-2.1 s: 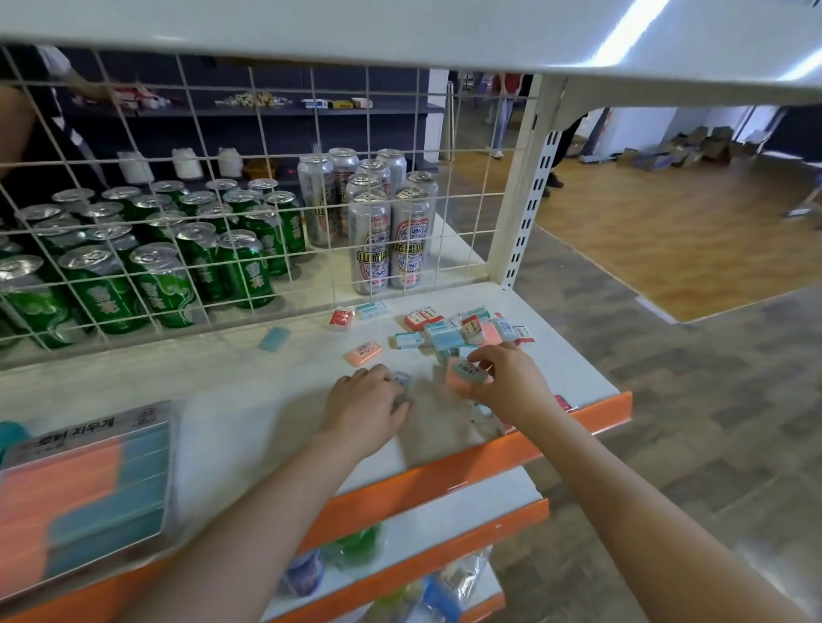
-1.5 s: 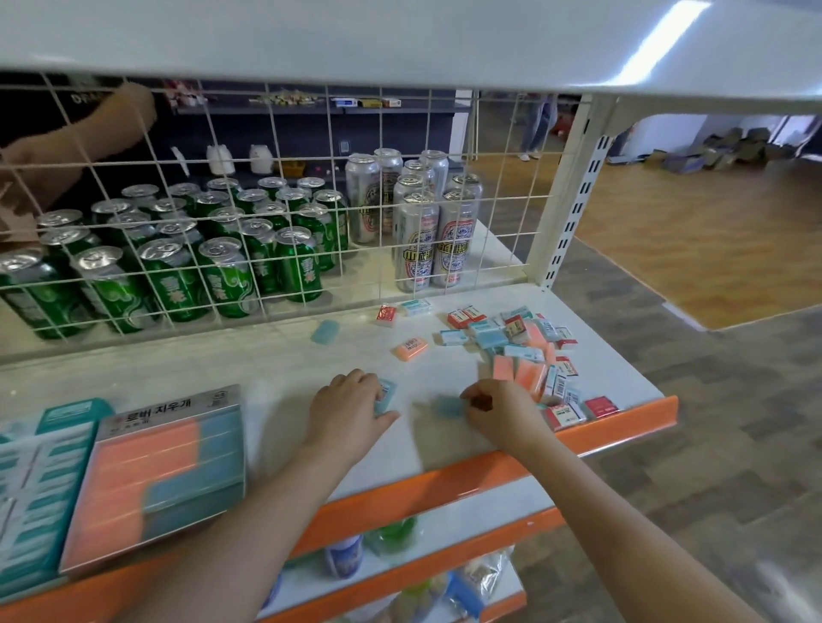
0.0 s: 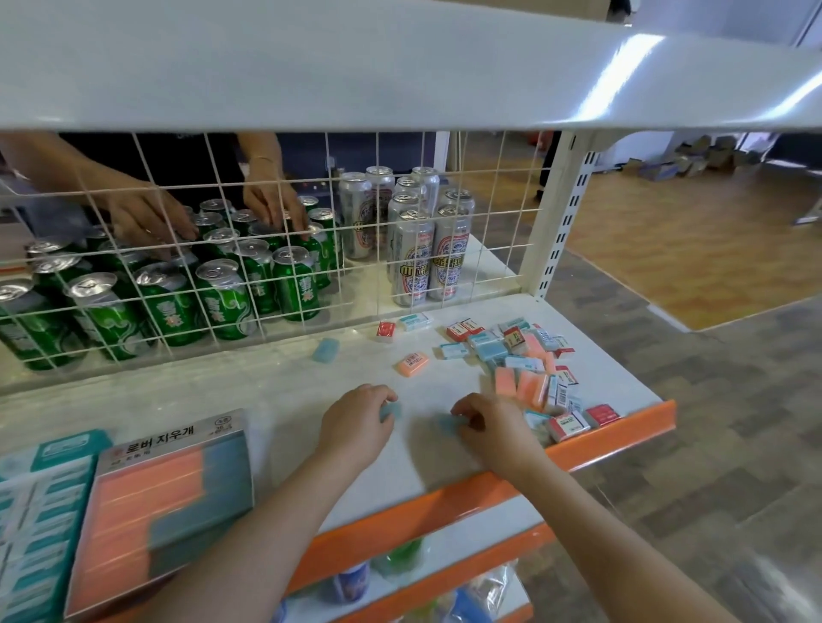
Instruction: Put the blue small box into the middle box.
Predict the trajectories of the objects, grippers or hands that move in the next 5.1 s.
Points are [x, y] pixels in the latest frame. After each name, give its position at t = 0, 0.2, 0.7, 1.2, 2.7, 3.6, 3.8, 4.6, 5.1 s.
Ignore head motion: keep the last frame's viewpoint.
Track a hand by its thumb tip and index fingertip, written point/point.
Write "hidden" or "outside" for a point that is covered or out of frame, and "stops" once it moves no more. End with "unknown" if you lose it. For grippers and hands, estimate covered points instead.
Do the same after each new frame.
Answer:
blue small box: [389, 411] [383, 413] [371, 405] [360, 437] [161, 553] [168, 559] [162, 562] [156, 564] [152, 565]
blue small box: [450, 423] [448, 421] [419, 398] [410, 426] [222, 525] [230, 531] [229, 531] [173, 561] [203, 542]
left hand: [387, 407]/[394, 387] [372, 414]/[378, 390] [352, 411]/[360, 387] [341, 442]/[352, 420] [140, 538]/[149, 509] [164, 568]/[169, 520] [154, 575]/[165, 514] [124, 579]/[121, 561] [142, 573]/[141, 544]
right hand: [465, 419]/[450, 407] [467, 423]/[450, 406] [439, 398]/[426, 382] [432, 420]/[413, 405] [234, 507]/[229, 486] [215, 538]/[219, 511] [213, 540]/[214, 514] [139, 588]/[126, 568] [172, 571]/[175, 537]

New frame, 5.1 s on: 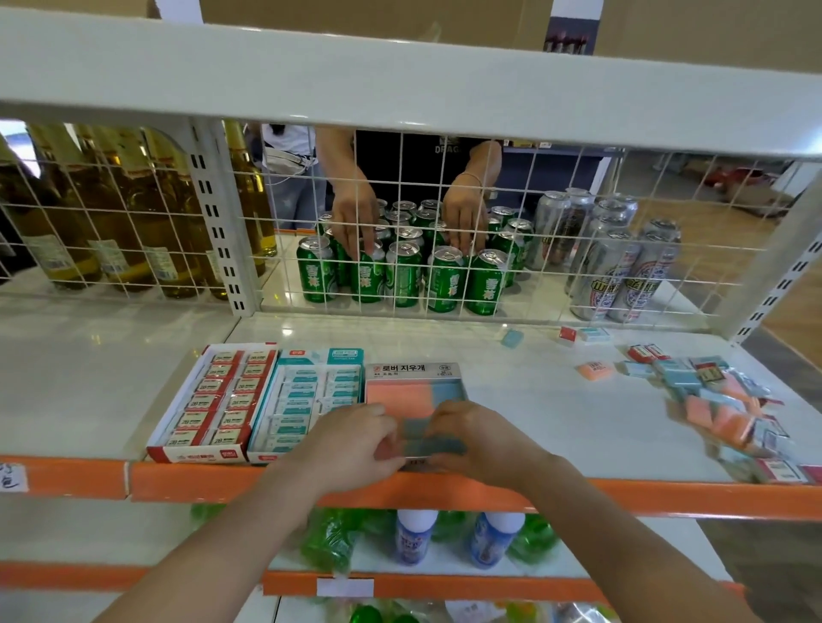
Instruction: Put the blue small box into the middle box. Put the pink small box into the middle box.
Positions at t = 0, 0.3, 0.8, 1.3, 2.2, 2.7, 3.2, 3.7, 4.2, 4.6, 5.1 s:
pink small box: [699, 411] [699, 411] [699, 411] [699, 411] [687, 408] [620, 394] [592, 404] [589, 414] [610, 403] [592, 411] [555, 403]
pink small box: [724, 421] [724, 421] [724, 421] [724, 421] [728, 426] [703, 405] [652, 412] [664, 426] [655, 402] [638, 415] [593, 405]
left hand: [412, 448]/[403, 431] [458, 429]/[454, 420] [581, 419]/[573, 418] [663, 406]/[656, 388] [684, 397]/[685, 394] [605, 382]/[615, 374] [589, 397]/[594, 381] [575, 415]/[582, 403] [590, 405]/[601, 392] [570, 414]/[577, 399] [529, 406]/[547, 392]
right hand: [426, 456]/[422, 436] [506, 422]/[491, 407] [638, 414]/[620, 401] [743, 412]/[733, 393] [765, 424]/[738, 406] [723, 397]/[701, 377] [669, 405]/[650, 393] [684, 423]/[673, 416] [676, 403]/[661, 389] [658, 417]/[647, 404] [615, 405]/[601, 393]

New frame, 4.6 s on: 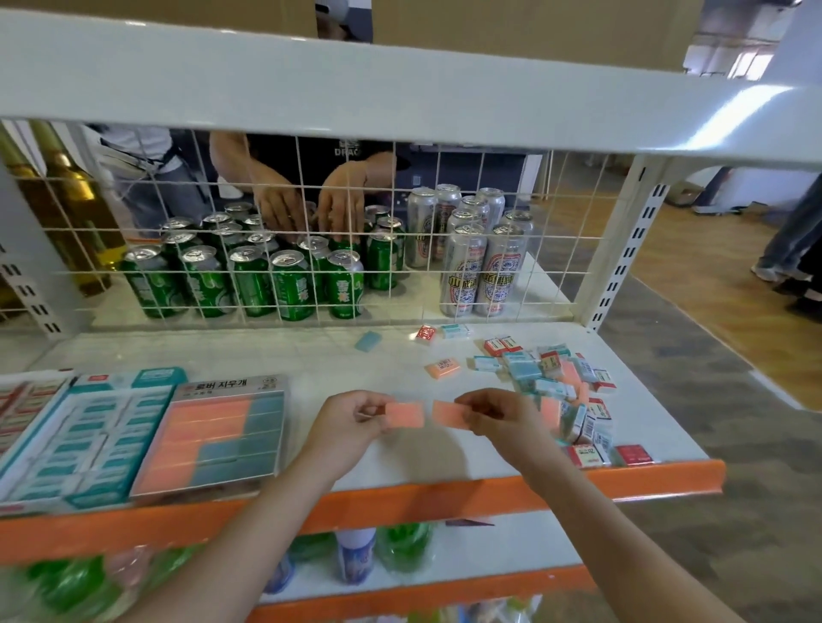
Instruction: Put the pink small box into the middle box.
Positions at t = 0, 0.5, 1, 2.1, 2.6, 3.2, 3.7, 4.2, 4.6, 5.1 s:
pink small box: [403, 415] [356, 411] [220, 403] [186, 409] hidden hidden hidden hidden hidden hidden
pink small box: [450, 414] [404, 408] [292, 397] [230, 409] hidden hidden hidden hidden hidden hidden
pink small box: [443, 367] [443, 367] [443, 367] [443, 367] [443, 367] [443, 367] [442, 368] [443, 370] [434, 389] [433, 389]
pink small box: [550, 412] [550, 412] [550, 412] [550, 412] [550, 412] [549, 408] [549, 405] [510, 394] [480, 400] [478, 403]
left hand: [383, 420]/[394, 403] [336, 416]/[348, 400] [206, 400]/[220, 384] [191, 405]/[203, 382] [270, 384]/[280, 377] [429, 400]/[434, 396] [432, 365]/[424, 352] [430, 364]/[434, 360] [426, 390]/[424, 385] [430, 387]/[428, 379]
right hand: [466, 414]/[455, 402] [423, 406]/[410, 395] [305, 392]/[297, 385] [247, 399]/[240, 393] [330, 383]/[326, 370] [519, 397]/[514, 379] [542, 399]/[538, 392] [518, 381]/[513, 371] [493, 394]/[487, 390] [473, 393]/[485, 405]

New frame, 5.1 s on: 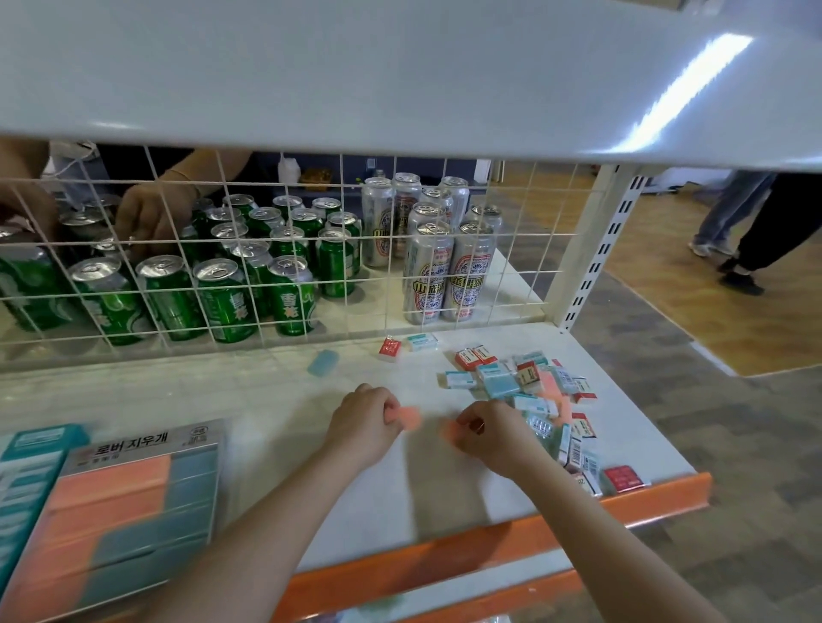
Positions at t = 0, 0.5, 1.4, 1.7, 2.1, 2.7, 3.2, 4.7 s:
pink small box: [402, 416] [370, 410] [234, 472] [125, 493] [62, 518] [72, 516] hidden hidden
pink small box: [453, 432] [424, 408] [278, 474] [182, 492] [106, 517] [92, 518] hidden hidden
red and white small box: [467, 358] [467, 358] [467, 358] [467, 358] [467, 358] [467, 358] [467, 358] [433, 367]
left hand: [398, 415]/[395, 405] [362, 408]/[366, 398] [212, 474]/[225, 453] [99, 491]/[119, 455] [42, 505]/[58, 474] [73, 509]/[81, 477] [186, 454]/[200, 437] [395, 383]/[393, 354]
right hand: [448, 422]/[461, 432] [451, 407]/[431, 389] [327, 458]/[306, 442] [241, 459]/[224, 448] [176, 479]/[165, 467] [159, 490]/[151, 476] [280, 435]/[278, 417] [435, 379]/[432, 372]

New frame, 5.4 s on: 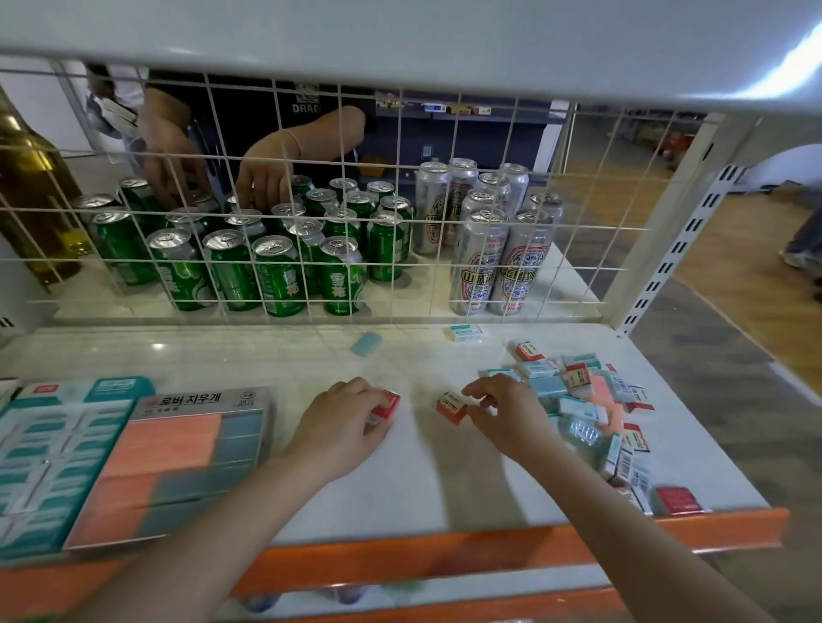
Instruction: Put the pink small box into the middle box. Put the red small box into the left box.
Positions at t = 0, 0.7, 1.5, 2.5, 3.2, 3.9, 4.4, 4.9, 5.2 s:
red and white small box: [385, 405] [386, 410] [377, 390] [377, 420] [355, 418] [247, 457] [71, 469] outside outside
red and white small box: [451, 407] [449, 410] [452, 418] [445, 425] [415, 421] [314, 456] [154, 458] outside outside
left hand: [394, 412]/[390, 399] [387, 407]/[381, 392] [370, 396]/[383, 373] [363, 416]/[370, 399] [341, 412]/[347, 403] [254, 439]/[259, 428] [105, 447]/[105, 433] outside outside
right hand: [471, 403]/[462, 385] [437, 406]/[453, 409] [441, 418]/[455, 418] [449, 430]/[446, 405] [446, 420]/[423, 397] [357, 445]/[337, 425] [227, 437]/[200, 425] [113, 445]/[61, 444] [59, 426]/[44, 415]

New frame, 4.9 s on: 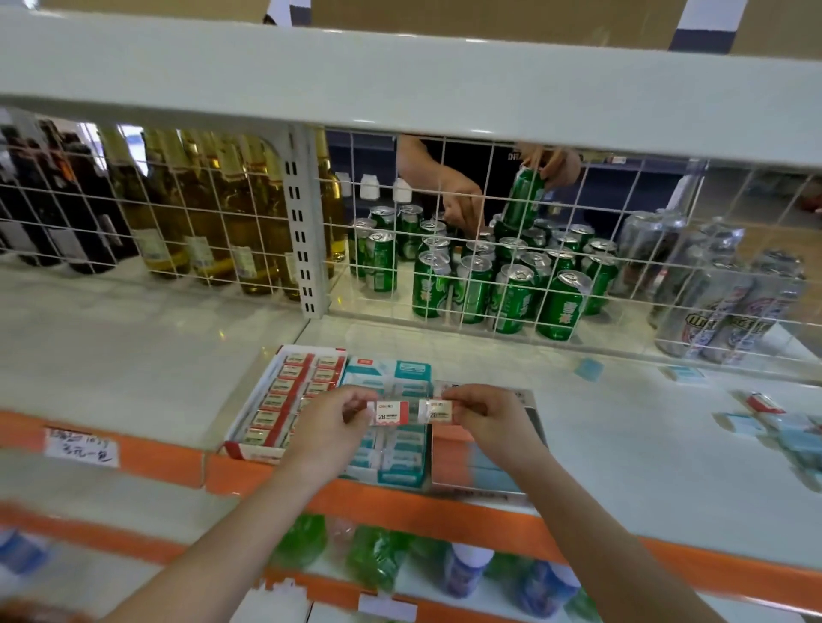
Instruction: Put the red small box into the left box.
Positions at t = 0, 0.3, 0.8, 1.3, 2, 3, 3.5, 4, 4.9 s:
red and white small box: [390, 412] [338, 394] [293, 361] [289, 354] [291, 345] [318, 351] hidden hidden hidden
red and white small box: [437, 411] [391, 392] [329, 356] [314, 353] [319, 345] [346, 355] hidden hidden hidden
left hand: [371, 404]/[382, 388] [321, 389]/[334, 373] [277, 355]/[287, 348] [291, 361]/[299, 342] [299, 355]/[304, 338] [561, 403]/[561, 399] [681, 431]/[673, 425] [746, 418]/[740, 414] [809, 420]/[781, 406]
right hand: [454, 411]/[437, 402] [412, 389]/[399, 379] [354, 355]/[343, 350] [328, 358]/[329, 352] [327, 349]/[330, 336] [635, 425]/[620, 409] [780, 455]/[761, 434] outside outside

